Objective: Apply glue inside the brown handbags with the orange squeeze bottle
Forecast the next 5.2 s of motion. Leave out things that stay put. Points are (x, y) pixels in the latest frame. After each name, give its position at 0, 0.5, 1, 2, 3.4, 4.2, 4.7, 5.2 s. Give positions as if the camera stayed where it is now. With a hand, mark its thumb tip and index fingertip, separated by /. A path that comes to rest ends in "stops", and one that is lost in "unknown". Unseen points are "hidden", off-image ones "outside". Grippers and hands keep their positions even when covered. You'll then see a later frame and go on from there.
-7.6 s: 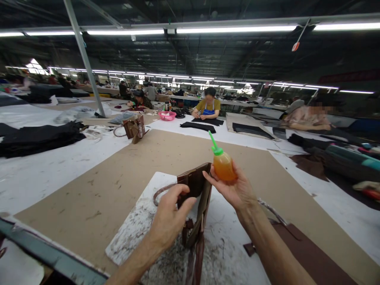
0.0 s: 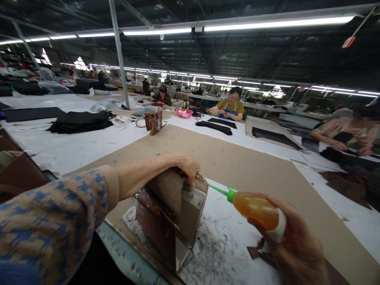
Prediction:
orange squeeze bottle with green nozzle: (256, 211) hidden hidden (235, 254) (219, 224) (214, 239) (208, 263) (207, 272)
brown leather handbag: (173, 214) (174, 215) (173, 215) (168, 213) (155, 217) (153, 220) (155, 218) (156, 218)
left hand: (193, 187)/(195, 186) (193, 189)/(195, 188) (193, 189)/(196, 188) (189, 193)/(189, 189) (180, 198)/(180, 193) (178, 201)/(178, 195) (179, 198)/(178, 194) (179, 198)/(179, 193)

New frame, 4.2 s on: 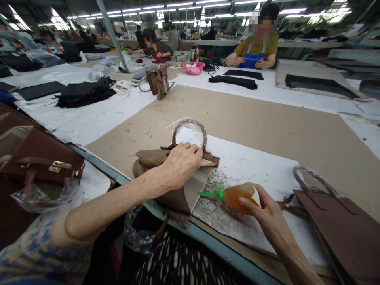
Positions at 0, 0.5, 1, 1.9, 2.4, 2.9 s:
orange squeeze bottle with green nozzle: (240, 198) (236, 218) (235, 224) (240, 179) (297, 186) outside
brown leather handbag: (175, 184) (177, 181) (177, 182) (175, 179) (177, 177) (180, 162)
left hand: (199, 166)/(198, 159) (200, 162)/(198, 159) (201, 162)/(199, 157) (200, 159)/(197, 158) (198, 156)/(197, 156) (198, 142)/(200, 138)
right hand: (241, 196)/(242, 187) (238, 215)/(237, 203) (236, 220)/(236, 207) (239, 182)/(247, 170) unknown

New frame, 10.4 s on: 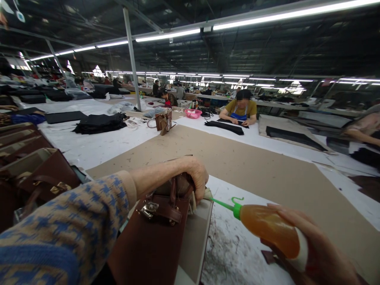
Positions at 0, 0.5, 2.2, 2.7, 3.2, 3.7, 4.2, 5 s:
orange squeeze bottle with green nozzle: hidden hidden hidden (250, 246) (246, 232) (240, 223) (241, 237) (240, 238)
brown leather handbag: (166, 231) (165, 228) hidden (184, 192) (187, 201) (187, 205) (181, 213) (178, 215)

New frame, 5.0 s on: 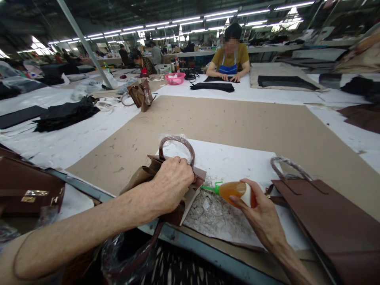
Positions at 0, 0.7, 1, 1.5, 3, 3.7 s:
orange squeeze bottle with green nozzle: (235, 194) (236, 194) (235, 196) (236, 205) (236, 225) (240, 219)
right hand: (233, 193)/(240, 183) (237, 191)/(240, 184) (235, 193)/(237, 187) (235, 202)/(235, 194) (235, 217)/(233, 210) (238, 215)/(241, 200)

